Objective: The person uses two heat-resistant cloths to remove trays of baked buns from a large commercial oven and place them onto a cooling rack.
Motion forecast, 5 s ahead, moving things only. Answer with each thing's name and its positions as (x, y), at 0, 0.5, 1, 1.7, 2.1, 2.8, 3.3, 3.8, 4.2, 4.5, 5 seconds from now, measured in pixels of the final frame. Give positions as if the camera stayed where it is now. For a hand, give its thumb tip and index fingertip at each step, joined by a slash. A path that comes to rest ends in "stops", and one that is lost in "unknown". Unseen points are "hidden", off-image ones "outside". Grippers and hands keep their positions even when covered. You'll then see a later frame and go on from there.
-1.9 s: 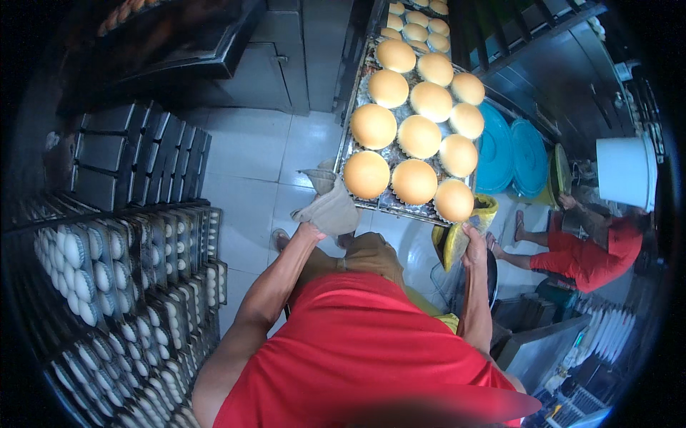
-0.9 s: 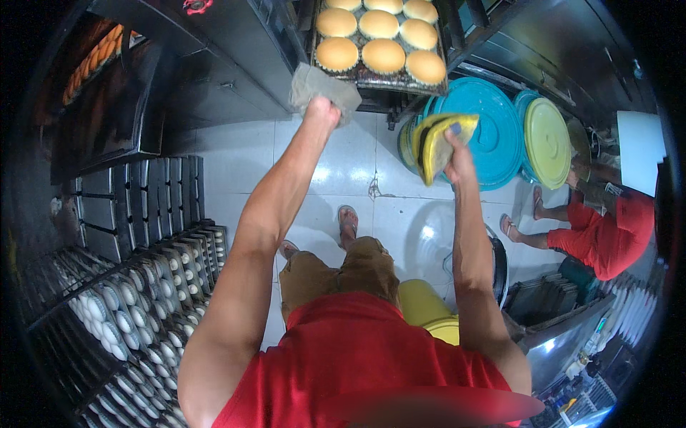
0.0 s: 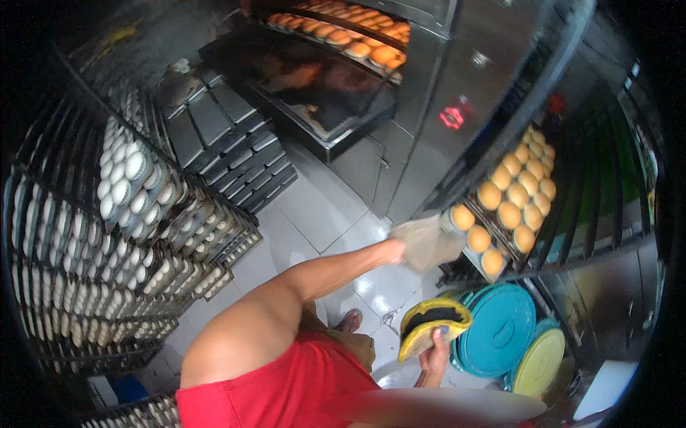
gray-brown cloth: (429, 242) (288, 214) (276, 219) (234, 329) (275, 378) (290, 398) (290, 398) (264, 391) (247, 364) (252, 310) (253, 249)
yellow-edged pot holder: (432, 325) outside outside (314, 125) hidden hidden (344, 118) (338, 125) (340, 128) stops
left hand: (425, 243)/(432, 241) (289, 202)/(296, 200) (269, 223)/(274, 220) (245, 333)/(240, 328) (283, 378)/(275, 377) (290, 391)/(290, 393) (287, 392)/(286, 393) (264, 381)/(266, 381) (246, 356)/(250, 355) (240, 305)/(244, 303) (247, 245)/(254, 244)
right hand: (436, 331)/(443, 319) (540, 26)/outside outside (319, 134)/(299, 102) (316, 112)/(305, 90) (278, 127)/(265, 108) (339, 118)/(326, 96) (336, 135)/(326, 106) (335, 136)/(325, 108) (329, 140)/(321, 111) (325, 138)/(331, 109)

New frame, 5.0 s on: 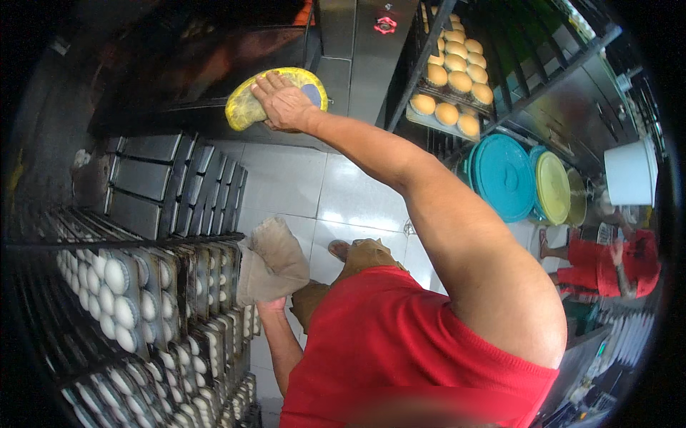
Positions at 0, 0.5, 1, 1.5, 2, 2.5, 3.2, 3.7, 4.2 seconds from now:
gray-brown cloth: (272, 262) (226, 287) (229, 286) (226, 272) (221, 279) (221, 279) (206, 287) (224, 282) (200, 288)
left hand: (266, 262)/(269, 257) (215, 275)/(219, 260) (219, 284)/(227, 269) (210, 272)/(225, 254) (212, 270)/(221, 248) (204, 270)/(217, 255) (203, 281)/(203, 258) (206, 277)/(219, 258) (196, 277)/(192, 258)
right hand: (266, 115)/(254, 85) (269, 109)/(263, 79) (270, 100)/(263, 76) (270, 111)/(260, 78) (272, 111)/(262, 79) (279, 106)/(267, 74) (281, 106)/(266, 74) (274, 108)/(267, 75) (277, 105)/(268, 86)

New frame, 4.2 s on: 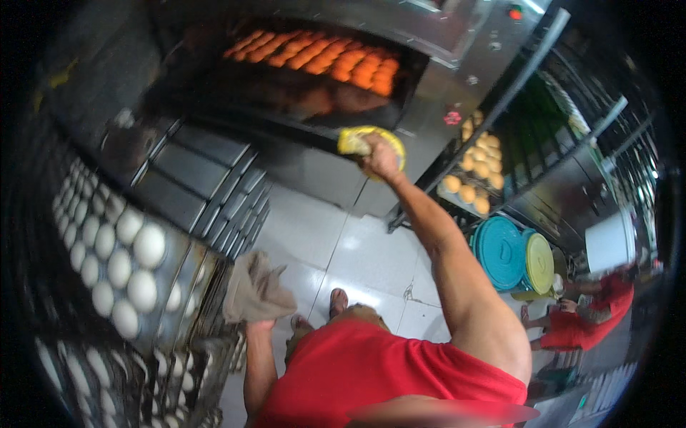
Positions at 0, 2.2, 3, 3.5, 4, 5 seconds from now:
gray-brown cloth: (256, 290) (281, 164) (248, 65) (266, 62) (248, 76) (294, 290)
yellow-edged pot holder: (370, 148) hidden hidden (441, 83) (318, 78) (422, 257)
worn tray of baked buns: hidden (304, 54) (304, 54) (299, 62) (283, 73) (317, 184)
left hand: (259, 277)/(255, 259) (266, 152)/(283, 142) (251, 54)/(256, 55) (281, 52)/(283, 56) (256, 63)/(253, 62) (321, 284)/(310, 271)

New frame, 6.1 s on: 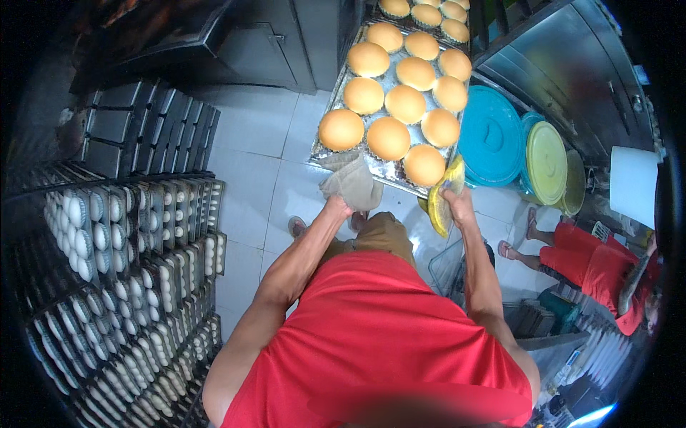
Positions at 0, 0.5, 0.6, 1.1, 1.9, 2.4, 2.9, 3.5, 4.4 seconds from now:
gray-brown cloth: (350, 182) (358, 177) (359, 175) (366, 139) (385, 95) (146, 13) outside (124, 43) (138, 222)
yellow-edged pot holder: (444, 196) (447, 188) (447, 186) (452, 150) (434, 187) (338, 23) outside (202, 4) (272, 146)
worn tray of baked buns: (401, 105) (404, 100) (404, 98) (410, 69) (418, 21) stops
silver tray of baked buns: outside outside outside outside outside outside outside outside (144, 103)
left hand: (354, 173)/(360, 171) (373, 176)/(375, 174) (361, 172)/(365, 165) (375, 130)/(382, 126) (380, 92)/(386, 93) outside outside (137, 27)/(135, 20) (153, 205)/(136, 192)
right hand: (443, 191)/(442, 182) (445, 185)/(444, 176) (446, 181)/(445, 173) (453, 143)/(451, 139) (439, 185)/(435, 180) (346, 23)/(354, 16) outside outside (270, 131)/(273, 116)

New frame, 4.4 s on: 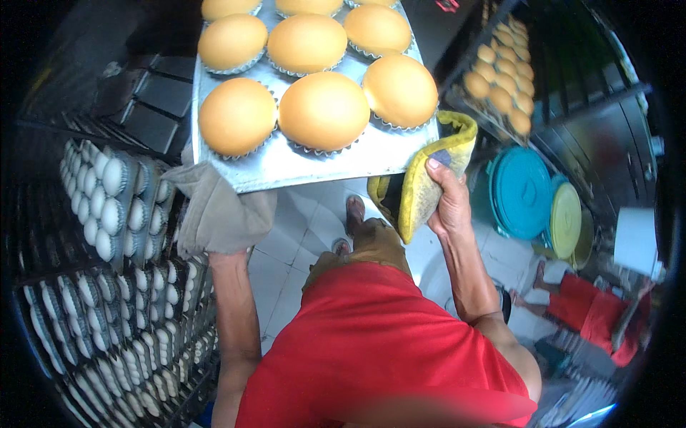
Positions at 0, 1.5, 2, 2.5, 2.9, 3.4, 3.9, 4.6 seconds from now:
gray-brown cloth: (223, 212) (442, 137) (470, 108) (210, 18) outside outside outside (185, 90)
yellow-edged pot holder: (424, 177) (518, 193) (509, 177) (344, 12) (319, 23) outside outside (359, 72)
silver tray of baked buns: (314, 80) (508, 105) (521, 55) stops
left hand: (249, 198)/(231, 176) (460, 139)/(455, 134) (463, 96)/(471, 98) (193, 8)/(202, 0) outside outside outside (216, 68)/(208, 53)
right hand: (432, 164)/(427, 150) (532, 181)/(524, 175) (524, 170)/(516, 165) (364, 29)/outside (312, 29)/(330, 11) outside outside (358, 56)/(357, 54)

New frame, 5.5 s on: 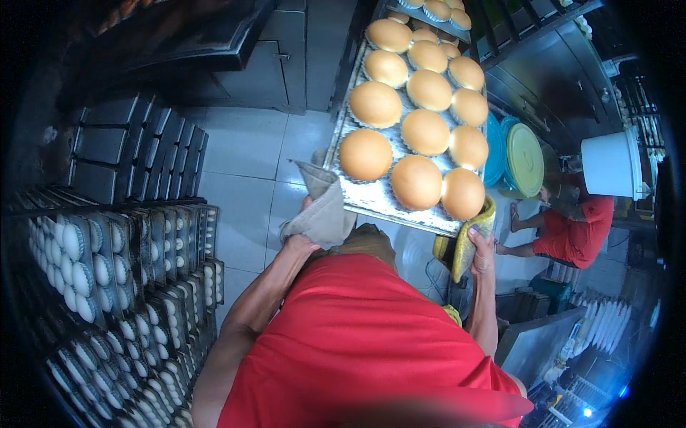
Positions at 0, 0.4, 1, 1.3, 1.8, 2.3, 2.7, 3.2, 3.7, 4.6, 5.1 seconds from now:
gray-brown cloth: (320, 210) (347, 163) (368, 92) (375, 61) (283, 157) (175, 206) (185, 190) (221, 257) (256, 293) (241, 289) (217, 275)
yellow-edged pot holder: (466, 236) (469, 192) (466, 138) (453, 166) (387, 79) hidden hidden (219, 42) (210, 45) (202, 50) (203, 42)
speckled tray of baked buns: (418, 123) (433, 97) (439, 45) (438, 25) (424, 20) (424, 20) (424, 20) (424, 20) (424, 20) (424, 20) hidden
left hand: (327, 203)/(336, 197) (345, 155)/(353, 151) (375, 78)/(387, 78) (387, 50)/(393, 49) (313, 148)/(323, 128) (191, 202)/(185, 166) (195, 183)/(198, 153) (217, 247)/(220, 247) (257, 290)/(254, 292) (241, 288)/(238, 286) (222, 275)/(216, 271)
right hand: (471, 231)/(469, 218) (473, 183)/(469, 177) (474, 125)/(467, 123) (464, 155)/(457, 153) (398, 76)/(397, 66) unknown

